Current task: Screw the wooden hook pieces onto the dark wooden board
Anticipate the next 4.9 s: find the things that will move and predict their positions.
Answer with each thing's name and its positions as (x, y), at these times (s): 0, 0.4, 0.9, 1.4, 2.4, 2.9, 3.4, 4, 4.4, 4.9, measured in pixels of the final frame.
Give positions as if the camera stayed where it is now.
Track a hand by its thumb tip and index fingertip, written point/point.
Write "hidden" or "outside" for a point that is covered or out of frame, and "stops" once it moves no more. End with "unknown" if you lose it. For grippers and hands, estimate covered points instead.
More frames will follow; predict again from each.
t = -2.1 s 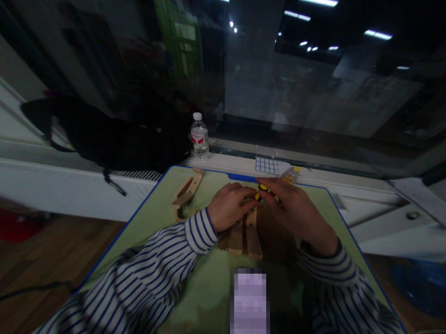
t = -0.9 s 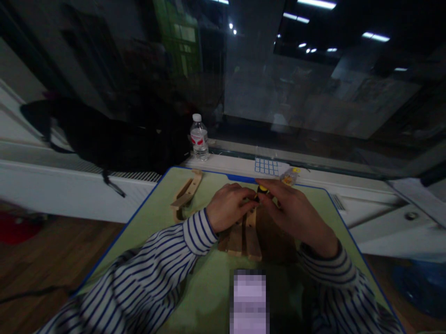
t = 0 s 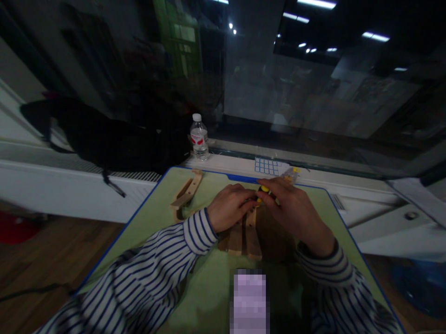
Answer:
right hand: (260, 195)/(257, 183) (260, 195)/(258, 183) (263, 196)/(254, 183) (275, 198)/(273, 184) (255, 295)/(261, 277) (273, 255)/(278, 255) (271, 193)/(267, 174) (268, 198)/(257, 184) stops

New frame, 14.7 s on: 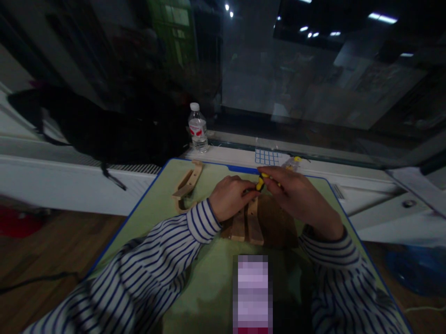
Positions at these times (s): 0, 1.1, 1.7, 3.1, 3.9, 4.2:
left hand: (258, 193)/(256, 193) (257, 214)/(259, 206) (255, 251)/(264, 237) (252, 252)/(268, 224) (255, 251)/(266, 227) (254, 255)/(263, 225)

